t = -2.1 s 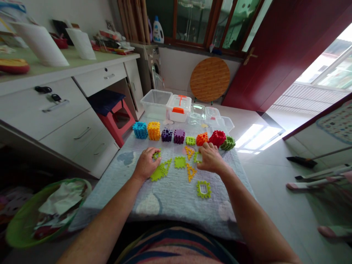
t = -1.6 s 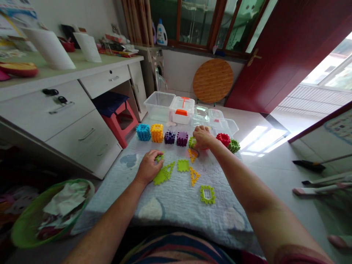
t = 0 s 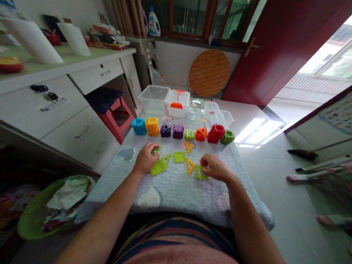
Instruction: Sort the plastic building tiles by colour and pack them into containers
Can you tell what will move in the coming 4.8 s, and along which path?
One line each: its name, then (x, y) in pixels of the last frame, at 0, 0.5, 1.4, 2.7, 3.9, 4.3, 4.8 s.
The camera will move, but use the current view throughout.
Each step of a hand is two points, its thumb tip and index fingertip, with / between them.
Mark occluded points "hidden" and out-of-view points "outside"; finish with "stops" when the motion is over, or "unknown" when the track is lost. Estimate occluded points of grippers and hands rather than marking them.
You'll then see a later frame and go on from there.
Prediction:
lime square tile with white centre: (202, 172) (199, 157) hidden hidden hidden (199, 157) (199, 157)
yellow triangle tile: (190, 166) (190, 166) (190, 166) (190, 166) (193, 159) (196, 145) (188, 150)
right hand: (206, 169)/(203, 168) (199, 161)/(200, 158) (190, 152)/(189, 146) (191, 151)/(187, 148) (196, 161)/(195, 159) (196, 148)/(196, 147) (192, 156)/(189, 149)

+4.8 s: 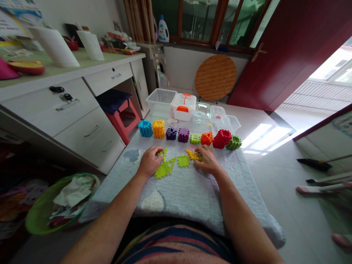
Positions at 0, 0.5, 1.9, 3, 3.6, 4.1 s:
solid lime square tile: (183, 161) (183, 161) (183, 161) (185, 164) (188, 165) (209, 163)
right hand: (197, 160)/(194, 153) (194, 158)/(193, 154) (196, 155)/(193, 154) (188, 166)/(183, 163) (188, 172)/(187, 162) (209, 169)/(207, 160)

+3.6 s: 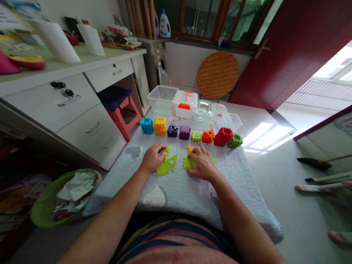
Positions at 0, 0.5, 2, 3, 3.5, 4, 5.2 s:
yellow triangle tile: (190, 150) (190, 150) (190, 150) (190, 150) (190, 150) (193, 152) (194, 156)
yellow triangle tile: (190, 148) (190, 148) (190, 148) (190, 148) (190, 148) (193, 151) (194, 155)
solid lime square tile: (189, 162) (210, 160) (205, 142) (198, 134) stops
left hand: (165, 153)/(167, 150) (165, 153)/(167, 150) (165, 153)/(167, 150) (165, 153)/(167, 150) (161, 151)/(164, 148) (163, 152)/(165, 149) (185, 154)/(185, 155)
right hand: (189, 168)/(188, 159) (210, 166)/(208, 158) (204, 147)/(204, 137) (198, 139)/(198, 130) (199, 156)/(197, 155) stops

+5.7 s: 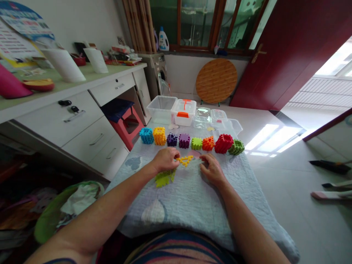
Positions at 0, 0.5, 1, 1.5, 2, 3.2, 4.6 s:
yellow triangle tile: (185, 161) (158, 129) stops
yellow triangle tile: (185, 159) (158, 127) stops
solid lime square tile: (163, 179) (163, 179) (163, 179) (163, 179) (170, 178) (194, 164) (196, 141)
left hand: (177, 161)/(178, 160) (151, 132)/(150, 132) (154, 134)/(153, 134) (160, 166)/(161, 158) (172, 186)/(173, 169) (167, 164)/(166, 158) (163, 164)/(166, 158)
right hand: (202, 165)/(199, 159) (202, 165)/(198, 163) (202, 165)/(198, 163) (202, 166)/(198, 163) (201, 165)/(198, 164) (193, 170)/(195, 162) (178, 171)/(175, 159)

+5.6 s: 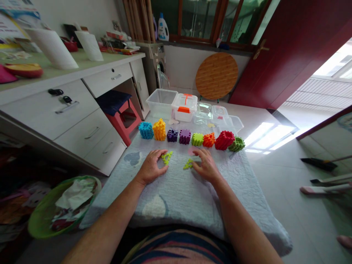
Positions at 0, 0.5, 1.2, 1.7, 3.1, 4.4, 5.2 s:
lime triangle tile: (189, 164) (186, 162) (187, 163) (186, 163) (201, 139) (198, 136) (198, 136)
lime triangle tile: (167, 158) (168, 156) (187, 161) (186, 162) (201, 137) (198, 135) (198, 135)
left hand: (166, 165)/(168, 152) (169, 165)/(171, 152) (188, 173)/(190, 155) (186, 170)/(188, 156) (178, 160)/(180, 157) (179, 161)/(181, 160) (178, 160)/(181, 160)
right hand: (194, 163)/(191, 155) (192, 162)/(186, 156) (195, 160)/(189, 154) (192, 161)/(190, 159) (205, 142)/(205, 142) (196, 156)/(193, 155) (194, 160)/(192, 161)

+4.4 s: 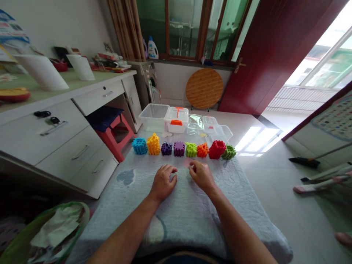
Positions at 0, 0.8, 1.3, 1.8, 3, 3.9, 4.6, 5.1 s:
small clear plastic container: (223, 133) (223, 133) (223, 133) (222, 133) (210, 169) (206, 167) stops
left hand: (175, 176)/(177, 174) (174, 175)/(176, 174) (175, 174)/(177, 173) (175, 173)/(176, 174) (197, 186)/(194, 167) (199, 176)/(196, 159) (199, 178)/(199, 161) (199, 178)/(200, 162)
right hand: (191, 168)/(188, 167) (190, 172)/(187, 174) (234, 132)/(232, 132) (229, 135)/(230, 136) (223, 172)/(226, 178) (228, 159)/(222, 145) (229, 158)/(224, 149) (230, 157)/(225, 148)

